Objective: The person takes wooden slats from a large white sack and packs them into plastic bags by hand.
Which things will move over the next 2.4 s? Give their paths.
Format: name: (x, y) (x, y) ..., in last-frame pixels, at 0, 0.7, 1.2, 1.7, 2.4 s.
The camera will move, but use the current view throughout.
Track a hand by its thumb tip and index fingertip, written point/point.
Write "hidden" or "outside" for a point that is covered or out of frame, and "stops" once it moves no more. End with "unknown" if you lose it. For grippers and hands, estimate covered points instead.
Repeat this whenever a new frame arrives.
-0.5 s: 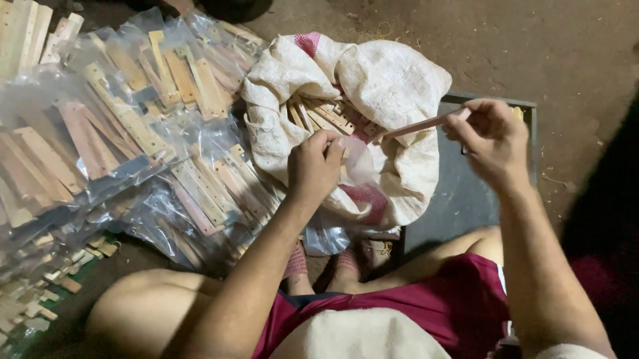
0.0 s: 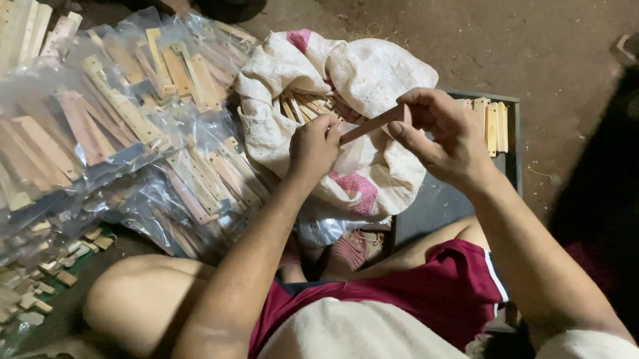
reddish-brown wooden slat: (371, 126) (361, 141) (355, 149) (414, 10) (366, 39)
clear plastic bag of wooden slats: (352, 156) (342, 142) (355, 135) (378, 48) (352, 48)
left hand: (339, 129)/(343, 130) (337, 126)/(342, 125) (339, 108)/(345, 109) (308, 166)/(301, 104) (289, 134)/(285, 101)
right hand: (392, 130)/(400, 102) (343, 149)/(338, 136) (352, 155)/(395, 97) (375, 14)/(354, 17) (323, 64)/(344, 89)

